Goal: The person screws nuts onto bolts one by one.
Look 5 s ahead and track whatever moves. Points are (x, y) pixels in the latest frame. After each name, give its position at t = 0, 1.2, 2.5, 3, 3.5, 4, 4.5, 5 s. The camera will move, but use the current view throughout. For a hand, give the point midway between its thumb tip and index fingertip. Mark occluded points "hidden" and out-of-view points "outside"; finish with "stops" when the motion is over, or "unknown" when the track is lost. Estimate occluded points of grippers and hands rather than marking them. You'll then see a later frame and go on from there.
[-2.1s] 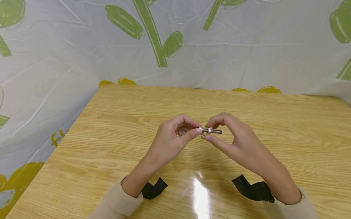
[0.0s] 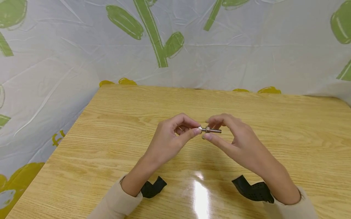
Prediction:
long silver bolt: (210, 130) (209, 131) (204, 136) (204, 136) (204, 137) (206, 137) (202, 137) (206, 137)
large silver hex nut: (208, 130) (206, 130) (201, 135) stops
left hand: (206, 129) (205, 131) (200, 135) stops
right hand: (213, 130) (212, 130) (207, 136) (208, 138) (209, 136) (208, 139) (208, 140) (206, 138)

